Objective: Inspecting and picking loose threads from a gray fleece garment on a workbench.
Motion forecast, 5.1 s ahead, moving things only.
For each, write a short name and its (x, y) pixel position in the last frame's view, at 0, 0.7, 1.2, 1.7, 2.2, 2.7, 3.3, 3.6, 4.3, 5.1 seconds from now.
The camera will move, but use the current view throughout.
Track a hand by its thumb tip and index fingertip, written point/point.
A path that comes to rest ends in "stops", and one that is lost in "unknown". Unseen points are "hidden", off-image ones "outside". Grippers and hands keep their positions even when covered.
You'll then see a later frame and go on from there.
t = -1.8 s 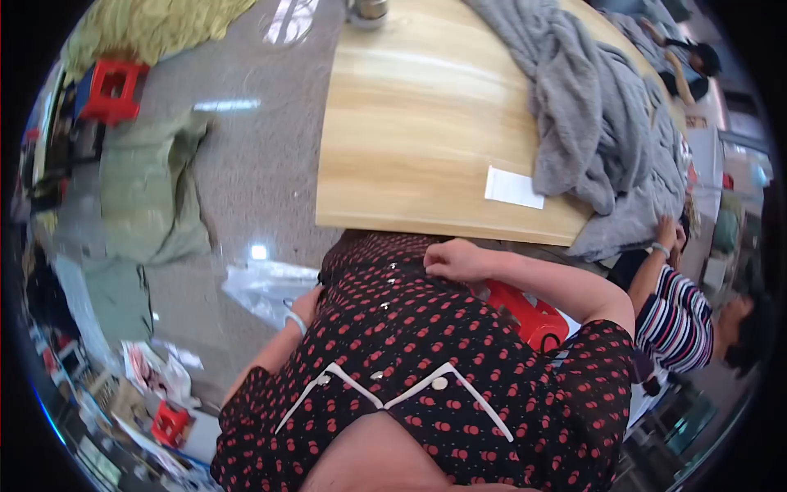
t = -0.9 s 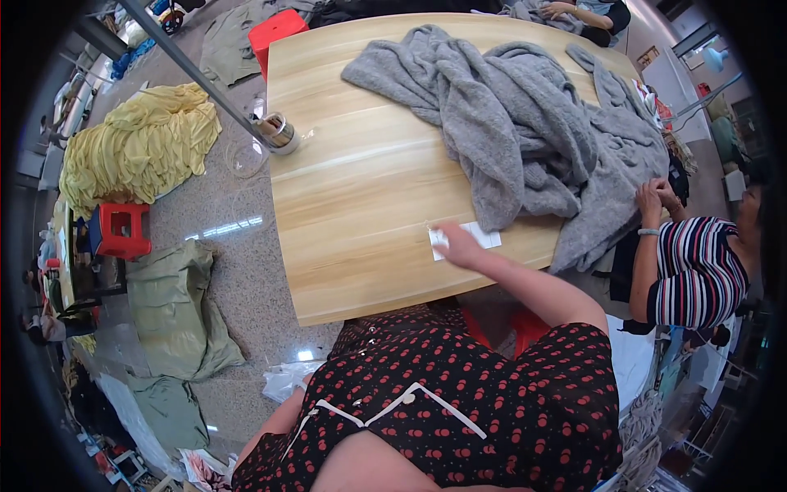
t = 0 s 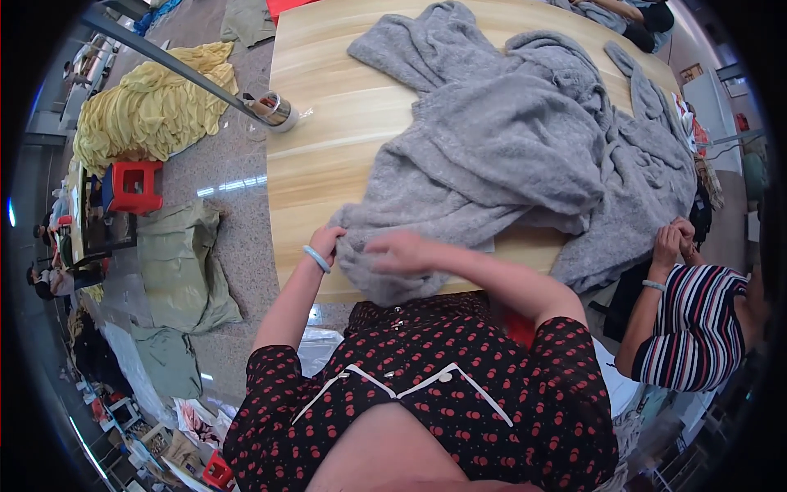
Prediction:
gray fleece garment: (467, 178) (450, 190) (433, 211) (437, 218) (441, 240) (415, 189) (301, 218) (270, 250) (352, 242) (341, 233)
left hand: (345, 230)/(349, 220) (364, 218)/(356, 213) (380, 202)/(366, 179) (400, 226)/(411, 221) (405, 303)/(418, 299) (325, 294)/(351, 259) (97, 237)/(108, 217) (74, 248)/(86, 239) (340, 221)/(334, 194) (329, 219)/(335, 216)
right hand: (377, 267)/(373, 253) (434, 121)/(433, 99) (437, 215)/(422, 202) (403, 281)/(393, 270) (380, 237)/(367, 240) outside (595, 125)/(581, 96) (714, 63)/(676, 29) (387, 206)/(363, 198) (356, 227)/(352, 213)

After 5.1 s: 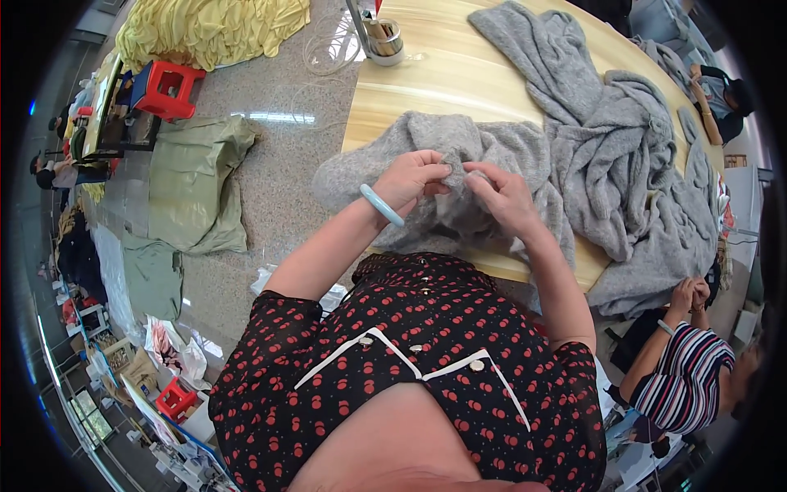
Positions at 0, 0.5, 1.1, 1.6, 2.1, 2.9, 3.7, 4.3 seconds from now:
gray fleece garment: (449, 184) (496, 176) (478, 183) (485, 193) (544, 215) (466, 185) (493, 172) (450, 182)
left hand: (450, 166)/(455, 165) (451, 173)/(449, 171) (429, 188)/(435, 184) (396, 192)/(427, 156) (388, 167)/(420, 121) (479, 171)/(481, 159) (438, 179)/(454, 167) (440, 181)/(456, 172)
right hand: (474, 184)/(469, 169) (461, 171)/(459, 162) (487, 203)/(478, 176) (582, 191)/(589, 200) (666, 264)/(675, 251) (493, 178)/(494, 169) (461, 179)/(453, 158) (472, 181)/(467, 174)

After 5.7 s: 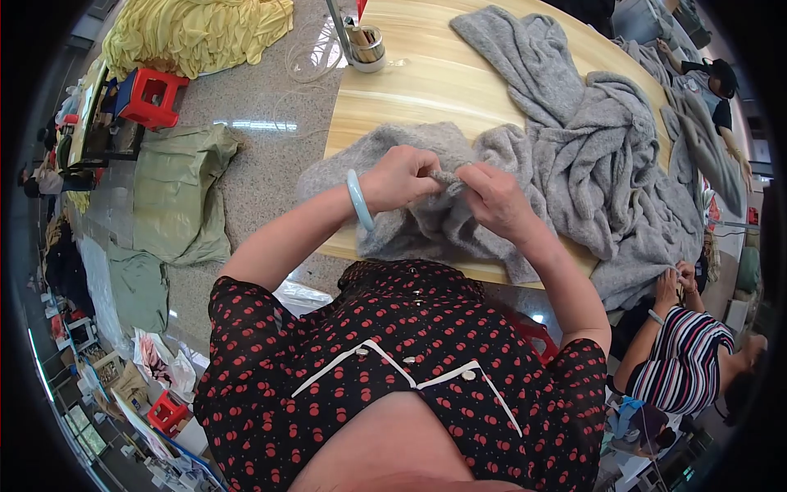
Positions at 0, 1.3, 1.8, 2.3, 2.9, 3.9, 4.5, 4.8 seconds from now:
gray fleece garment: (430, 197) (437, 191) (436, 191) (432, 191) (451, 191) (454, 195) (443, 196) (442, 194)
left hand: (438, 184)/(432, 179) (440, 164)/(445, 152) (453, 169)/(459, 169) (415, 157)/(418, 151) (458, 174)/(462, 173) (455, 203)/(458, 195) (454, 167)/(457, 166) (455, 170)/(455, 169)
right hand: (468, 188)/(465, 179) (475, 180)/(469, 167) (482, 183)/(472, 176) (478, 175)/(480, 157) (542, 153)/(542, 138) (547, 174)/(541, 162) (475, 188)/(470, 177) (469, 171)/(469, 166)

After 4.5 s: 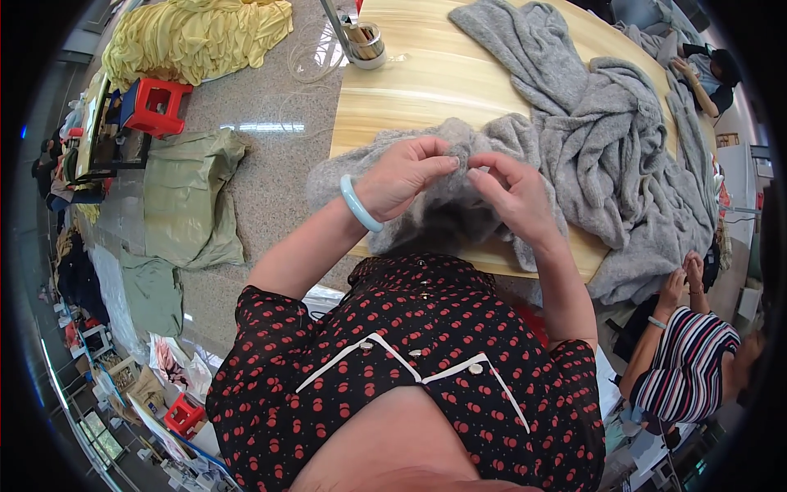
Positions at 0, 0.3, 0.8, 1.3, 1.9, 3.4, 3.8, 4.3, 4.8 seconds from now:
gray fleece garment: (445, 191) (445, 188) (446, 186) (480, 171) (460, 168) (429, 191) (453, 220) (446, 212) (450, 223)
left hand: (455, 161)/(458, 160) (457, 164)/(457, 163) (447, 163)/(447, 162) (438, 164)/(437, 164) (436, 165)/(436, 158) (447, 154)/(461, 149) (467, 198)/(470, 189) (452, 202)/(462, 192) (444, 205)/(458, 196)
right hand: (478, 181)/(472, 170) (471, 164)/(471, 159) (464, 165)/(462, 163) (456, 165)/(452, 160) (454, 166)/(454, 164) (488, 173)/(475, 153) (500, 200)/(492, 184) (480, 200)/(467, 177) (480, 199)/(473, 191)

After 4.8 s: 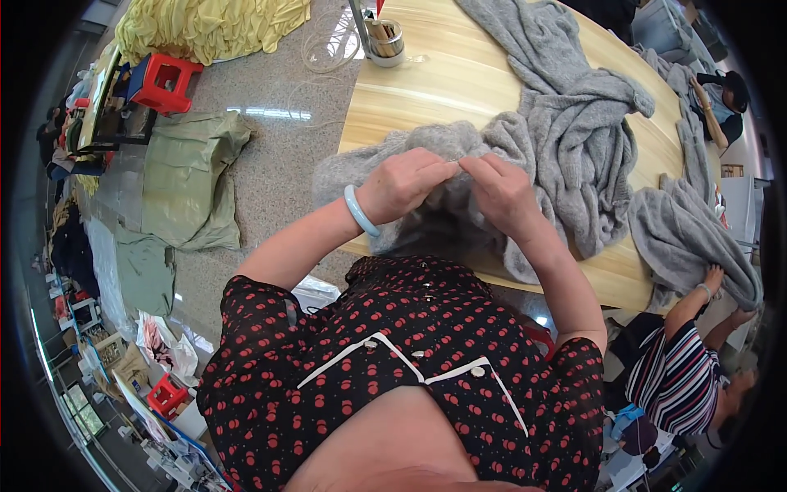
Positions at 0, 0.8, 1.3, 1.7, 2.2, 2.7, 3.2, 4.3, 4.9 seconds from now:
left hand: (437, 177)/(452, 168) (440, 154)/(445, 146) (449, 158)/(454, 160) (451, 175)/(449, 178) (457, 172)/(458, 171) (465, 162)/(465, 161) (465, 162)/(466, 160) (467, 194)/(460, 171) (408, 189)/(406, 187)
right hand: (474, 174)/(467, 164) (472, 171)/(469, 155) (473, 177)/(465, 161) (468, 192)/(458, 186) (481, 189)/(471, 180) (478, 182)/(468, 171) (487, 181)/(477, 171) (495, 179)/(490, 167) (506, 191)/(499, 171)

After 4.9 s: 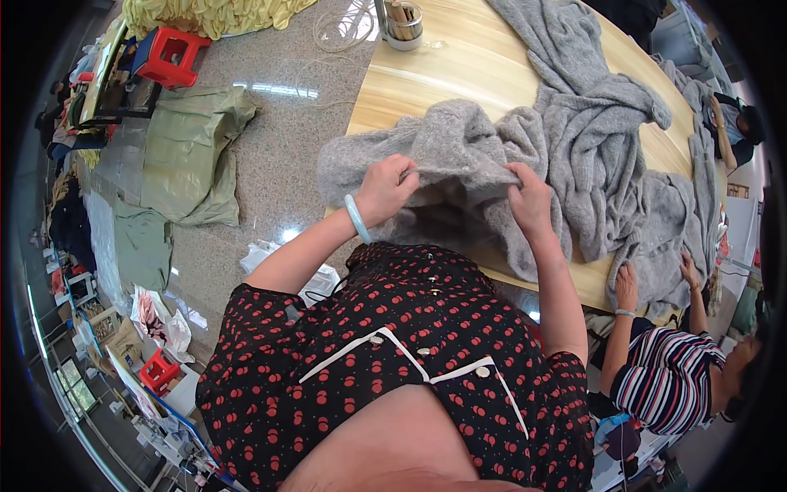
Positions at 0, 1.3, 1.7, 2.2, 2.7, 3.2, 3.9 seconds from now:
gray fleece garment: (449, 178) (464, 173) (464, 177) (454, 180) (457, 183) (454, 171) (456, 172)
left hand: (416, 174)/(414, 171) (448, 171)/(450, 166) (430, 173)/(439, 172) (446, 158)/(460, 152) (479, 154)/(488, 152) (460, 163)/(468, 153) (452, 164)/(471, 154)
right hand: (516, 184)/(511, 163) (466, 173)/(465, 169) (498, 189)/(499, 174) (541, 180)/(540, 164) (509, 181)/(505, 158) (485, 167)/(484, 150) (492, 167)/(481, 147)

